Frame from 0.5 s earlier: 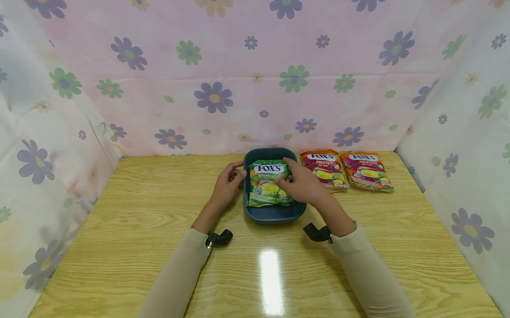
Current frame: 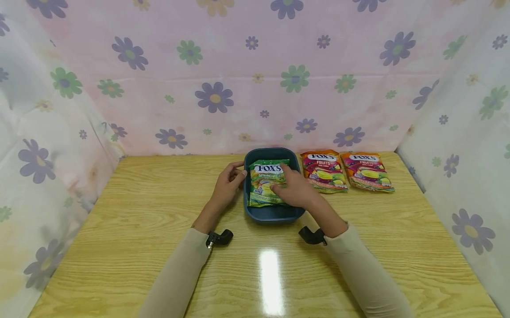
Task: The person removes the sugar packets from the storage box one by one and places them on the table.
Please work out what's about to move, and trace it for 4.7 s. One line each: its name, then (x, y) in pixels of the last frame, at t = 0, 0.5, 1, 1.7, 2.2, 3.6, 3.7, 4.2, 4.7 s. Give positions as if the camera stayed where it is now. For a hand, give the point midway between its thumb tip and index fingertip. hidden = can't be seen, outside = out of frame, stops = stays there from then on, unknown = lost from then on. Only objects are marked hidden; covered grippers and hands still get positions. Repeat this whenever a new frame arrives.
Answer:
green Fox's candy packet: (270, 183) (269, 183) (270, 183) (270, 182) (270, 180) (274, 176) (275, 176) (284, 176) (291, 179)
right hand: (271, 174) (272, 176) (277, 172) (275, 171) (273, 171) (280, 169) (282, 169) (291, 169) (300, 171)

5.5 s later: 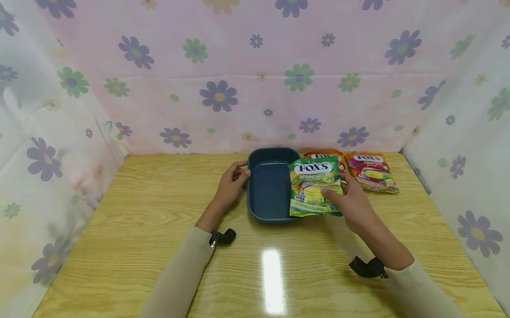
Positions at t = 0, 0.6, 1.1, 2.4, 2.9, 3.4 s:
green Fox's candy packet: (316, 186) (331, 195) (343, 200) (332, 219) (334, 220) (336, 222)
right hand: (325, 178) (342, 187) (351, 191) (339, 212) (343, 214) (347, 221)

